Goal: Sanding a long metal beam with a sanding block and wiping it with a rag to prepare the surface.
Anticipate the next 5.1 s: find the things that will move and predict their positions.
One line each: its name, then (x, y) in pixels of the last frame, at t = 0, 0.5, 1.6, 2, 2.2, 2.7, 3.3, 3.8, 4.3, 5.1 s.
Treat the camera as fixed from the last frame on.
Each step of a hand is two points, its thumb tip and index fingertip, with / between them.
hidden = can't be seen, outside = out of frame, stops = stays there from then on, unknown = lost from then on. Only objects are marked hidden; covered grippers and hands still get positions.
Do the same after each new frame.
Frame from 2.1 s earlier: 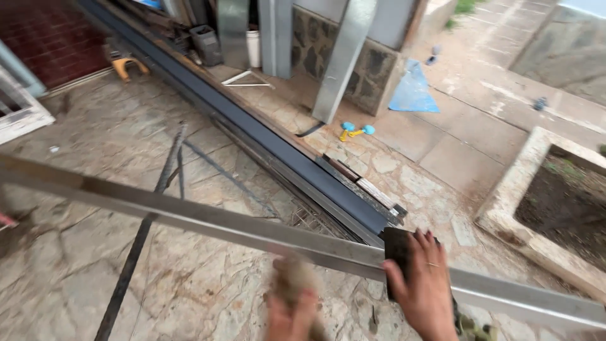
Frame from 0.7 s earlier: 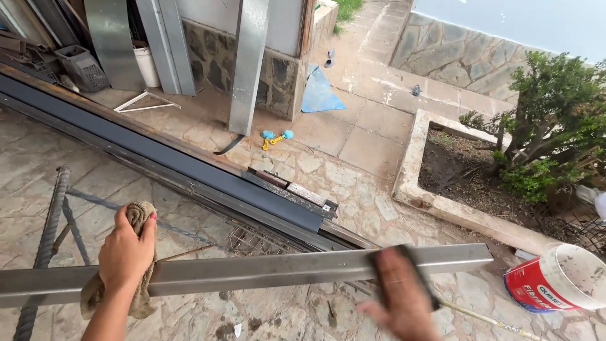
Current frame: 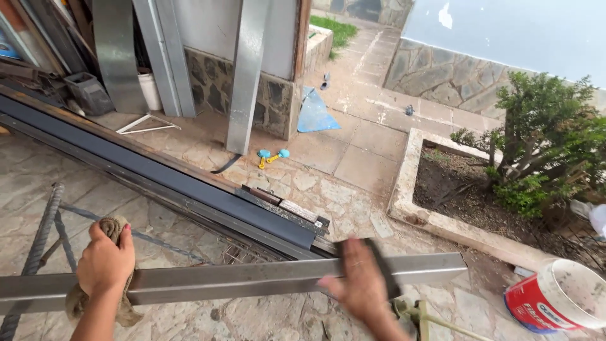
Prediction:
dark sanding pad: (367, 269) (325, 272) (355, 261) (358, 263) (319, 274) (338, 280) (389, 259) (387, 247) (385, 247) (442, 252)
left hand: (125, 225)/(99, 229) (119, 227)/(94, 232) (119, 224)/(94, 231) (121, 225)/(97, 233) (120, 228)/(94, 233) (121, 230)/(96, 237) (119, 228)/(95, 238) (111, 228)/(89, 237) stops
right hand: (319, 280)/(346, 242) (286, 271)/(308, 235) (320, 260)/(335, 229) (322, 267)/(343, 233) (287, 272)/(312, 237) (308, 281)/(335, 236) (353, 254)/(379, 229) (351, 240)/(377, 228) (351, 238)/(378, 224) (409, 238)/(432, 227)

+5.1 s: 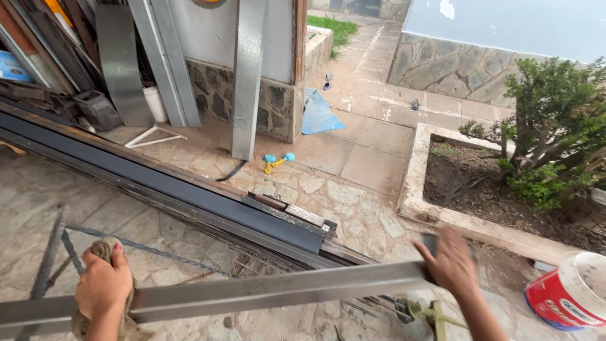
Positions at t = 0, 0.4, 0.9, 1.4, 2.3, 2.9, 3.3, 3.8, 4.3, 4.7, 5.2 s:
dark sanding pad: (445, 256) (444, 261) (401, 252) (331, 275) (255, 284) (258, 275) (233, 296) (225, 286) (199, 284) (197, 286) (182, 291)
left hand: (116, 248)/(93, 256) (116, 248)/(92, 255) (114, 248)/(93, 256) (115, 247)/(98, 260) (111, 246)/(97, 255) (114, 246)/(94, 245) (116, 247)/(95, 245) (116, 245)/(97, 243) (116, 245)/(97, 245) (114, 245)/(95, 244) (115, 245)/(100, 249)
right hand: (411, 243)/(435, 231) (406, 249)/(432, 231) (369, 246)/(393, 230) (296, 279)/(322, 247) (218, 304)/(246, 259) (248, 281)/(243, 257) (195, 336)/(217, 274) (180, 322)/(210, 259) (151, 305)/(202, 255) (152, 297)/(202, 268) (125, 317)/(182, 259)

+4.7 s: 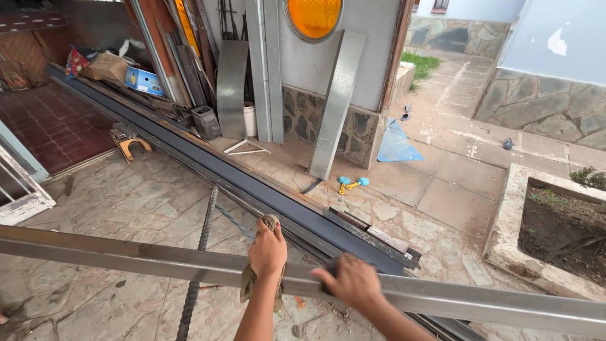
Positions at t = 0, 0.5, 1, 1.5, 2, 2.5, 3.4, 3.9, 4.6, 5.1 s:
dark sanding pad: (343, 275) (338, 274) (345, 285) (363, 288) (372, 282) (348, 292) (382, 308) (383, 300) (485, 317) (431, 292)
left hand: (278, 226)/(261, 223) (278, 226)/(264, 228) (279, 227)/(261, 222) (279, 228)/(262, 224) (279, 228)/(263, 228) (280, 228)/(263, 226) (278, 231)/(265, 236) (277, 229)/(261, 235) (279, 230)/(261, 235) (285, 230)/(269, 229)
right hand: (312, 275)/(343, 262) (299, 283)/(333, 249) (305, 311)/(334, 257) (325, 309)/(342, 260) (327, 299)/(363, 259) (313, 321)/(348, 267) outside/(381, 278) (345, 339)/(384, 270) (444, 338)/(479, 287) (386, 296)/(424, 262)

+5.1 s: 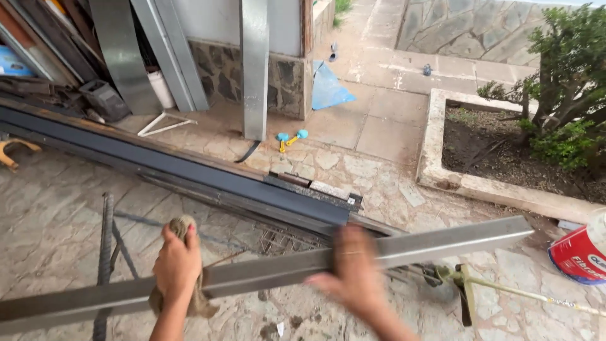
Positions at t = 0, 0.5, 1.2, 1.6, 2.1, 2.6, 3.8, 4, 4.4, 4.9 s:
dark sanding pad: (352, 256) (409, 258) (367, 260) (185, 293) (163, 323) (125, 307) (303, 271) (327, 265) (214, 301) (370, 260)
olive-brown rag: (181, 265) (60, 302) (42, 294) (52, 297) (50, 303) (49, 304) (44, 300) (47, 300) (49, 297) (54, 290)
left hand: (190, 228)/(173, 230) (8, 279)/outside (57, 263)/(30, 254) (79, 263)/(60, 246) (74, 262)/(50, 248) (64, 258)/(56, 250) (60, 257)/(57, 250) (66, 255)/(65, 253) (64, 260)/(58, 257) (70, 257)/(62, 265)
right hand: (308, 273)/(344, 224) (363, 280)/(405, 240) (318, 272)/(360, 239) outside/(179, 269) outside/(152, 287) outside/(108, 278) (272, 296)/(296, 247) (290, 287)/(325, 242) outside/(209, 269) (332, 279)/(365, 235)

